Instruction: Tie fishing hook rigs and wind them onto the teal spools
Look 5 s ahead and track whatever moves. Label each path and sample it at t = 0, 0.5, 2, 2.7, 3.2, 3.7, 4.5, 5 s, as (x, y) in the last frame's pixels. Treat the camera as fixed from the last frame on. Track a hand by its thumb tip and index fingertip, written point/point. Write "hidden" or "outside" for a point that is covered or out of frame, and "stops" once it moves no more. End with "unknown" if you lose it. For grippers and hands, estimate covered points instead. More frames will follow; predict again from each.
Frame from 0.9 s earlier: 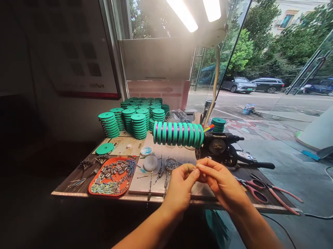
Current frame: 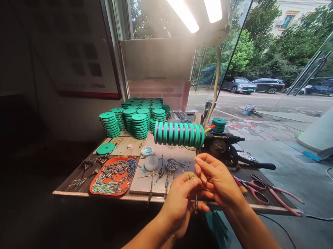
fishing line rig with beads and sinker: (196, 203) (193, 209) (192, 212) (193, 190) (193, 193) (194, 193) (193, 193) (192, 181)
left hand: (201, 178)/(206, 183) (197, 178)/(205, 184) (198, 187)/(199, 193) (199, 167)/(203, 173) (200, 172)/(202, 178) (199, 175)/(202, 180) (197, 175)/(198, 179) (182, 181)/(186, 162)
right hand: (196, 158)/(198, 161) (197, 158)/(199, 161) (197, 158)/(198, 162) (198, 165)/(199, 169) (196, 167)/(196, 172) (196, 171)/(198, 177) (196, 170)/(197, 174) (188, 120)/(187, 132)

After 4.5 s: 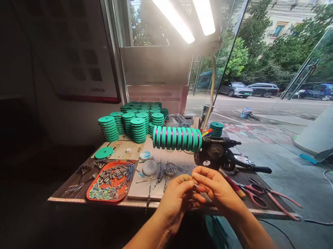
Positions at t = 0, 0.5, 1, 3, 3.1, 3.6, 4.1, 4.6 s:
row of teal spools on a spindle: (177, 138) (176, 139) (174, 140) (170, 141) (169, 143) (173, 141) stops
fishing line rig with beads and sinker: (192, 199) (191, 186) (182, 173) hidden hidden hidden hidden hidden
left hand: (196, 180)/(197, 184) (181, 186)/(185, 167) (163, 128)/(164, 134) unknown
right hand: (194, 174)/(195, 179) (187, 125)/(186, 137) (183, 129)/(178, 130) (191, 145)/(190, 149) (192, 144)/(193, 149) (184, 151)/(184, 152) (189, 151)/(187, 148) (195, 147)/(193, 132)

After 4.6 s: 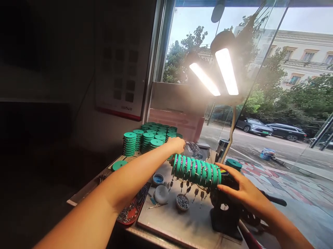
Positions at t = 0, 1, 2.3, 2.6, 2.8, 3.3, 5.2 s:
left hand: (185, 150)/(184, 146) (211, 164)/(216, 165) (209, 161)/(216, 166) (203, 161)/(207, 164) (206, 160)/(211, 164) (201, 163)/(209, 166) unknown
right hand: (219, 182)/(216, 165) (220, 166)/(213, 165) (194, 186)/(193, 193) (194, 162)/(197, 167) (195, 165)/(197, 171) (196, 170)/(196, 172) (189, 182)/(194, 183)

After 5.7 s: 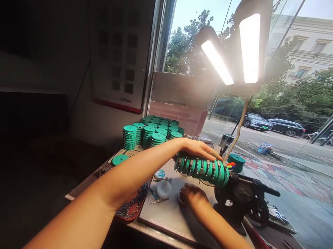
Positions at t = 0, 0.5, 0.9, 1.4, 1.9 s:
left hand: (216, 161)/(223, 161) (216, 162)/(230, 168) (214, 160)/(223, 165) (215, 155)/(220, 156) (215, 153)/(216, 153)
right hand: (186, 192)/(183, 195) (188, 194)/(185, 200) (200, 189)/(193, 190) (214, 146)/(222, 144) (217, 148)/(215, 152)

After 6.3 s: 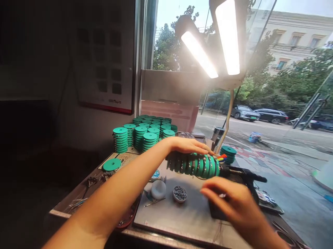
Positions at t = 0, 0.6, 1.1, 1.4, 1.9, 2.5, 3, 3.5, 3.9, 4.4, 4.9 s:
right hand: (202, 188)/(201, 192) (222, 161)/(224, 166) (220, 164)/(222, 169) (220, 165)/(223, 169) (219, 167)/(226, 172) (220, 165)/(225, 168) (193, 189)/(190, 194) (177, 192)/(180, 192) (177, 190)/(180, 191) (209, 172)/(209, 177) (214, 159)/(214, 163)

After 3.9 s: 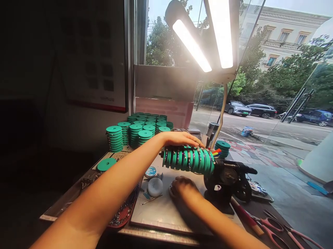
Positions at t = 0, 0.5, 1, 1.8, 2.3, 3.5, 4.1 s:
left hand: (198, 147)/(205, 150) (198, 147)/(205, 150) (198, 147)/(205, 149) (199, 146)/(205, 149) (199, 147)/(204, 150) (192, 146)/(197, 146) (194, 146)/(193, 146)
right hand: (173, 188)/(175, 188) (203, 167)/(203, 173) (208, 154)/(208, 158) (207, 158)/(210, 163) (208, 159)/(211, 164) (175, 187)/(177, 188) (176, 186)/(176, 189)

